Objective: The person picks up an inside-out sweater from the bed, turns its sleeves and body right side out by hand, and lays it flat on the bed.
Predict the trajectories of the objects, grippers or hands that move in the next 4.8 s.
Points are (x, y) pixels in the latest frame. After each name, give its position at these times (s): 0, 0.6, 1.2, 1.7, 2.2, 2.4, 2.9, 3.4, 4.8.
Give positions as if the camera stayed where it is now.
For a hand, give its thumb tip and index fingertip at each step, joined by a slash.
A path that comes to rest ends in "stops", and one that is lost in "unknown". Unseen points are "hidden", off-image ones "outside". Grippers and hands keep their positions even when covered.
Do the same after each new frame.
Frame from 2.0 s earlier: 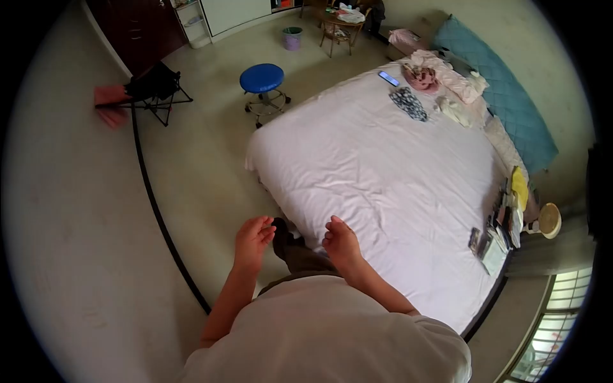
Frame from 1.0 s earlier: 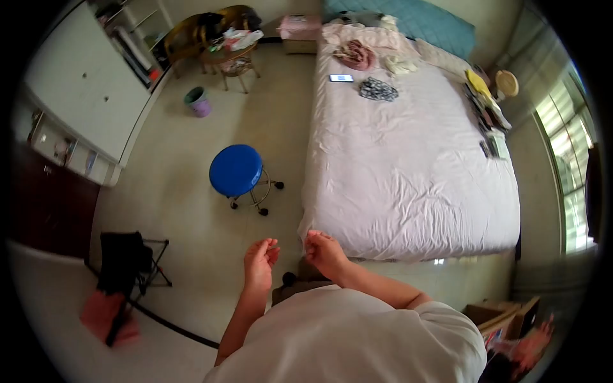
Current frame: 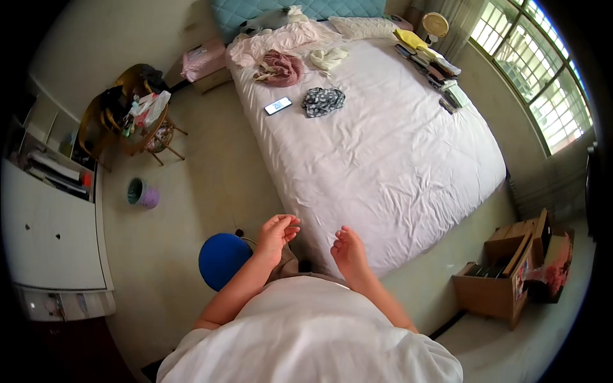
pink knit sweater with cream trim: (280, 69) (280, 69) (280, 69) (280, 69) (280, 69) (280, 69) (277, 56) (238, 11) (185, 88)
left hand: (287, 217)/(293, 219) (230, 124)/(234, 126) (226, 73)/(229, 75) (236, 47)/(238, 48) (231, 36)/(232, 37) (231, 33)/(232, 35) (230, 31)/(231, 32) (230, 25)/(239, 18) (218, 73)/(223, 73)
right hand: (341, 233)/(342, 226) (266, 138)/(269, 136) (250, 82)/(253, 82) (252, 53)/(255, 54) (247, 46)/(249, 48) (265, 61)/(262, 64) (279, 59)/(275, 60) (232, 8)/(237, 7) (143, 121)/(153, 128)

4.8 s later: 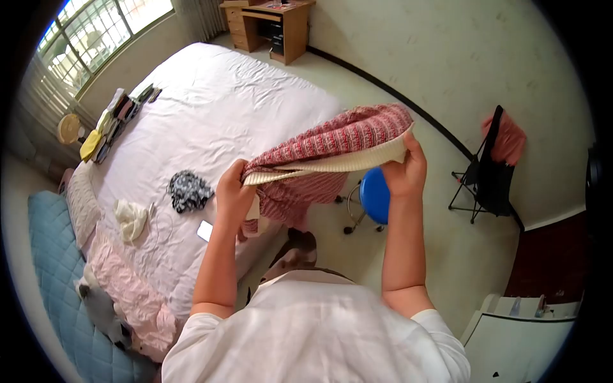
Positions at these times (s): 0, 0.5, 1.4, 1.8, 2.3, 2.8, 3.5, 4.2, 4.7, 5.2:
pink knit sweater with cream trim: (321, 158) (297, 67) (297, 71) (288, 79) (289, 81) (272, 51) (286, 111) (284, 96) (286, 100) (267, 56)
left hand: (255, 176)/(252, 170) (254, 96)/(245, 89) (280, 76)/(278, 72) (241, 90)/(239, 92) (245, 93)/(242, 95) (183, 89)/(183, 88) (244, 139)/(243, 140) (246, 111)/(244, 111) (247, 112)/(244, 114) (211, 76)/(212, 78)
right hand: (409, 133)/(399, 119) (350, 34)/(342, 33) (306, 46)/(295, 50) (330, 48)/(325, 48) (328, 45)/(324, 44) (344, 13)/(341, 9) (340, 88)/(338, 87) (317, 67)/(314, 66) (320, 73)/(318, 74) (322, 35)/(318, 32)

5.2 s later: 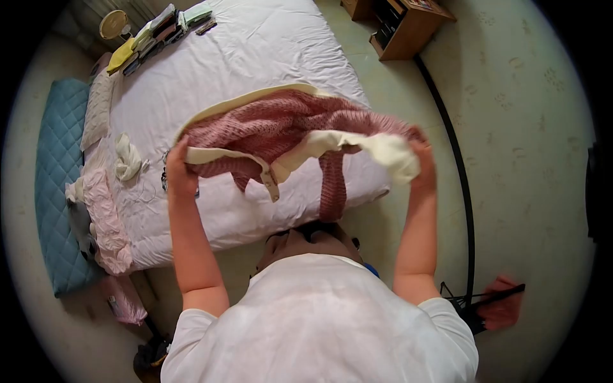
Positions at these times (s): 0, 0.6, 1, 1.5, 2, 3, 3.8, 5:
pink knit sweater with cream trim: (292, 129) (296, 161) (300, 133) (300, 136) (301, 129) (306, 133) (284, 156) (306, 152)
left hand: (185, 138)/(191, 134) (218, 140)/(223, 138) (251, 151)/(252, 147) (266, 210)/(269, 210) (262, 212)/(264, 211) (291, 161)/(295, 165) (250, 207)/(243, 209) (316, 197)/(316, 184)
right hand: (410, 143)/(409, 127) (378, 170)/(377, 163) (361, 169)/(367, 163) (337, 204)/(341, 197) (385, 162)/(385, 161) (360, 159)/(364, 158) (347, 175)/(355, 164) (362, 185)/(367, 174)

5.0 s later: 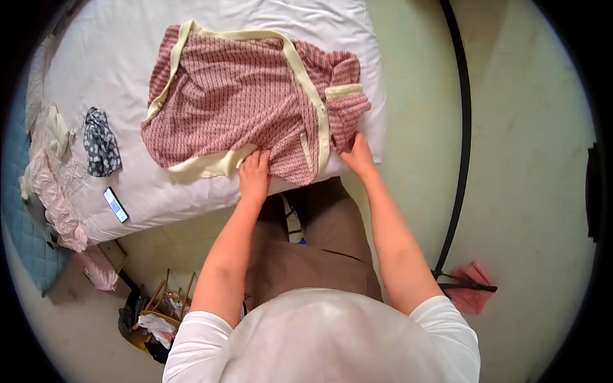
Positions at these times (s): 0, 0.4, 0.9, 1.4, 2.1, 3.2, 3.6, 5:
pink knit sweater with cream trim: (251, 103) (251, 105) (253, 102) (252, 104) (248, 108) (245, 120) (250, 103) (249, 106)
left hand: (266, 173)/(267, 153) (266, 169)/(265, 154) (267, 166)/(266, 156) (266, 168)/(266, 157) (280, 199)/(277, 196) (311, 210)/(314, 205) (237, 182)/(225, 177) (179, 172)/(166, 174)
right hand: (341, 155)/(352, 139) (340, 147)/(349, 140) (351, 139)/(358, 128) (352, 122)/(352, 117) (381, 133)/(376, 127) (356, 130)/(355, 124) (362, 121)/(367, 116) (218, 90)/(221, 82)

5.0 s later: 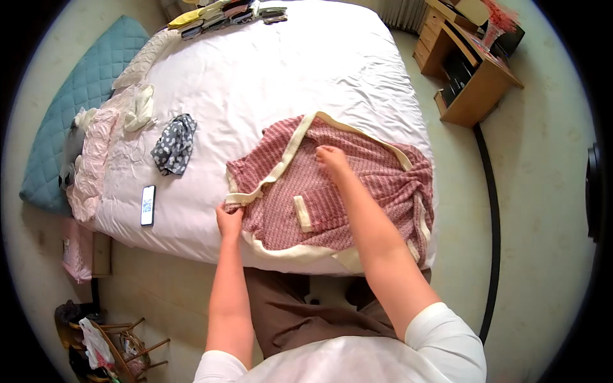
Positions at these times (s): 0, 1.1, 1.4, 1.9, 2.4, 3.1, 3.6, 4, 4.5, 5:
pink knit sweater with cream trim: (321, 190) (318, 191) (330, 189) (341, 188) (341, 188) (346, 194) (339, 201) (334, 210) (328, 205) (333, 207)
left hand: (240, 207)/(223, 204) (245, 176)/(238, 175) (193, 159)/(194, 159) (313, 235)/(293, 203) (297, 243)/(300, 220) (273, 229)/(279, 221) (225, 227)/(237, 215) (210, 251)/(218, 241) (279, 213)/(270, 189) (283, 190)/(284, 189)
right hand: (316, 148)/(317, 147) (310, 129)/(312, 134) (338, 109)/(335, 109) (335, 202)/(346, 178) (340, 256)/(350, 230) (354, 253)/(352, 242) (353, 249)/(358, 235) (387, 249)/(385, 248) (341, 231)/(339, 215) (345, 244)/(342, 235)

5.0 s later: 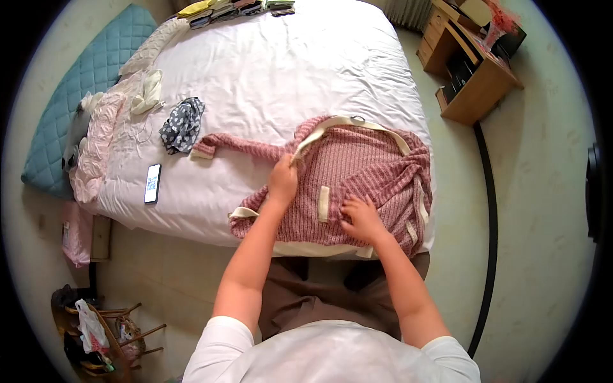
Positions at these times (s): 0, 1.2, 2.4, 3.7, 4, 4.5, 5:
pink knit sweater with cream trim: (335, 182) (372, 219) (370, 229) (374, 225) (370, 224) (370, 228) (374, 229)
left hand: (288, 164)/(290, 163) (319, 209)/(333, 210) (347, 235)/(345, 220) (349, 227)/(343, 211) (334, 214)/(347, 212) (330, 216)/(338, 209) (337, 222)/(345, 212)
right hand: (346, 219)/(343, 210) (345, 234)/(347, 218) (379, 203)/(375, 199) (393, 203)/(383, 203) (375, 207)/(374, 205) (374, 218)/(373, 215) (360, 235)/(364, 227)

